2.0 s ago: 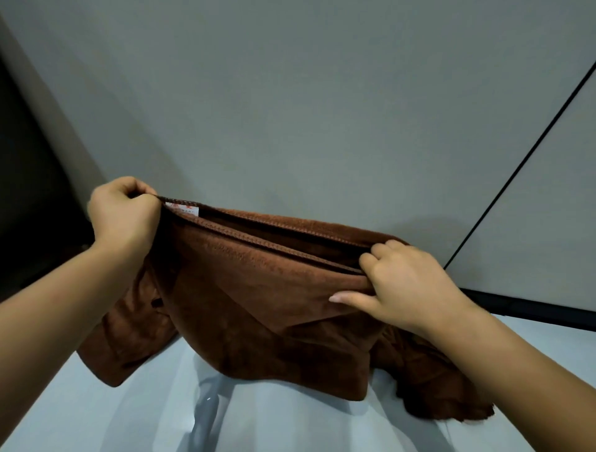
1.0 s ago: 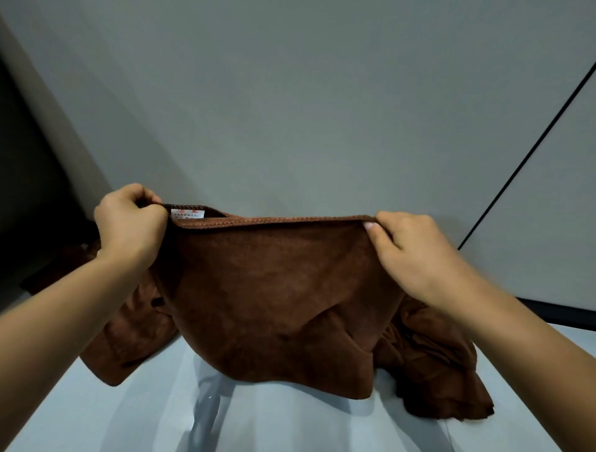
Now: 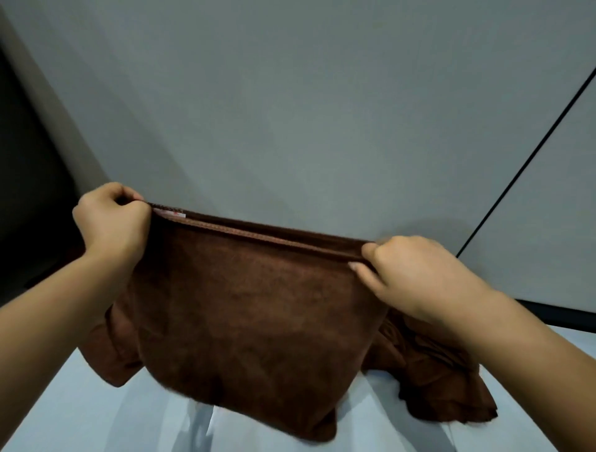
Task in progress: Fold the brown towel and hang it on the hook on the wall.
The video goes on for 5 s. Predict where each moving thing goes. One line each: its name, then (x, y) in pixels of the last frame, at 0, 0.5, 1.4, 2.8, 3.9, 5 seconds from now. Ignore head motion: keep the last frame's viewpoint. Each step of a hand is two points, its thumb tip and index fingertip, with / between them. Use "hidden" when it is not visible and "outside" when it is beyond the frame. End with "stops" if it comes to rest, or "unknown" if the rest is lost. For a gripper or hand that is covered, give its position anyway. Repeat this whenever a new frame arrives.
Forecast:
brown towel: (253, 322) (304, 258) (306, 259) (357, 305) (285, 282) (345, 296)
left hand: (129, 207)/(144, 199) (171, 178)/(189, 164) (171, 176)/(190, 159) (342, 233)/(348, 210) (311, 123)/(301, 143) (273, 222)/(268, 210)
right hand: (342, 251)/(358, 251) (439, 188)/(441, 185) (449, 195)/(456, 194) (356, 189)/(353, 193) (324, 263)/(323, 265) (361, 207)/(372, 205)

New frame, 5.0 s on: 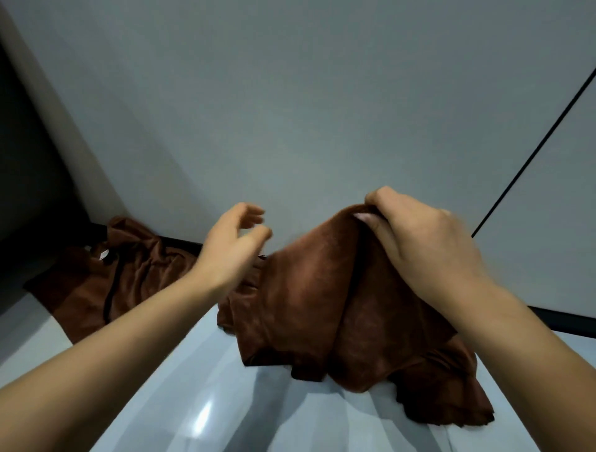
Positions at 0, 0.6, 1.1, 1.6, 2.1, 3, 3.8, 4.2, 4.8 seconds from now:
brown towel: (345, 298) (344, 303) (316, 299) (303, 317) (344, 172) hidden hidden hidden hidden
left hand: (274, 224)/(269, 212) (326, 225)/(298, 243) (306, 223)/(267, 234) (293, 249)/(264, 254) (314, 118)/(304, 99) unknown
right hand: (361, 210)/(371, 209) (349, 211)/(364, 213) (345, 224)/(364, 226) (342, 290)/(348, 270) (412, 182)/(411, 140) unknown

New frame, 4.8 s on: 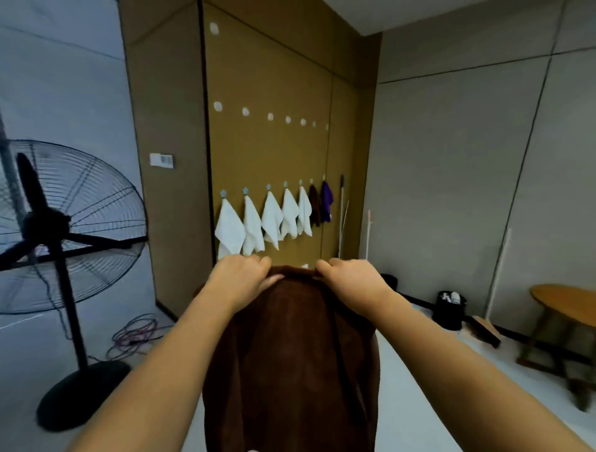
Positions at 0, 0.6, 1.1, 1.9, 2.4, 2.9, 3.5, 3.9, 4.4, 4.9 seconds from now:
brown towel: (291, 363) (306, 260) (310, 218) (261, 189) (246, 175) (229, 157) (219, 132) (222, 132) (220, 134) (223, 139)
left hand: (283, 272)/(259, 266) (306, 214)/(293, 211) (298, 194)/(289, 194) (259, 165)/(249, 168) (243, 151)/(233, 152) (227, 132)/(219, 133) (218, 99)/(211, 103) (216, 99)/(209, 102) (218, 104)/(216, 106) (223, 114)/(224, 115)
right hand: (323, 276)/(318, 265) (325, 222)/(322, 215) (318, 188)/(314, 185) (269, 166)/(268, 165) (249, 151)/(251, 154) (232, 133)/(237, 138) (223, 102)/(225, 109) (223, 110)/(226, 114) (222, 109)/(222, 109) (221, 111)/(220, 114)

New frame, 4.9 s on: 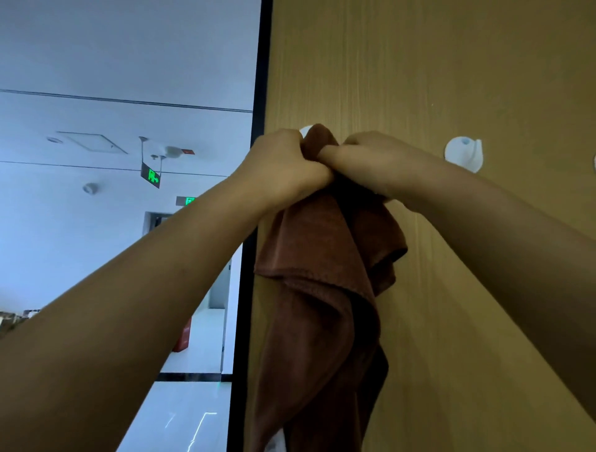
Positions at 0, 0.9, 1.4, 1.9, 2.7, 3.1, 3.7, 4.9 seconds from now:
brown towel: (324, 284) (314, 310) (323, 307) (333, 298) hidden hidden hidden hidden
left hand: (325, 162)/(322, 161) (297, 224)/(282, 235) (282, 258)/(246, 269) (254, 335)/(225, 300) unknown
right hand: (313, 146)/(324, 167) (341, 247)/(337, 224) (381, 266)/(384, 250) (352, 373)/(338, 310) unknown

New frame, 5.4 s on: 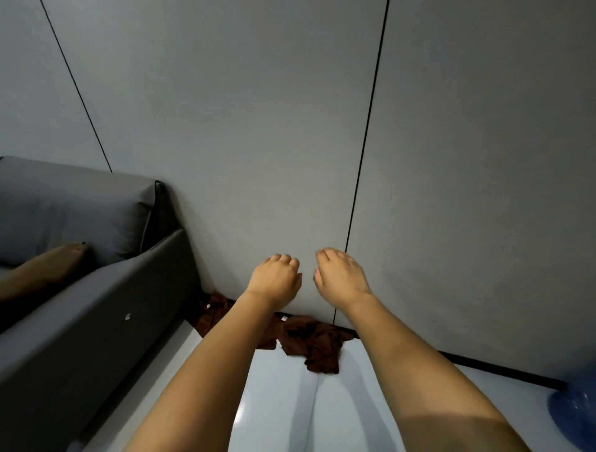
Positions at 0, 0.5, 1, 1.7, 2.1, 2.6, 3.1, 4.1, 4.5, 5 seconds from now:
left hand: (301, 267)/(293, 259) (283, 257)/(280, 253) (280, 265)/(279, 264) (280, 369)/(283, 358) (291, 335)/(290, 333) (287, 335)/(288, 331) (285, 334)/(286, 331) (287, 318)/(283, 318) (290, 318)/(287, 316) (282, 311)/(281, 311)
right hand: (316, 263)/(316, 248) (307, 255)/(308, 247) (307, 269)/(308, 266) (310, 351)/(312, 352) (307, 341)/(306, 335) (299, 356)/(298, 349) (293, 350)/(297, 344) (298, 307)/(298, 316) (301, 294)/(297, 302) (295, 300)/(298, 306)

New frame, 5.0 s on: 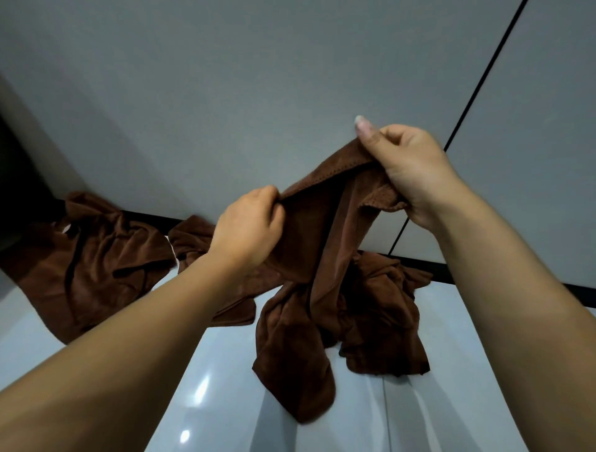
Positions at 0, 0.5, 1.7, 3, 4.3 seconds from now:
brown towel: (317, 270) (307, 276) (303, 274) (306, 293) (295, 282)
left hand: (278, 199)/(274, 203) (211, 183)/(215, 189) (316, 132)/(321, 141) (312, 216)/(322, 206) (186, 156)/(189, 165)
right hand: (351, 119)/(359, 149) (360, 187)/(368, 197) (307, 212)/(303, 207) (317, 178)/(323, 188) (372, 227)/(367, 227)

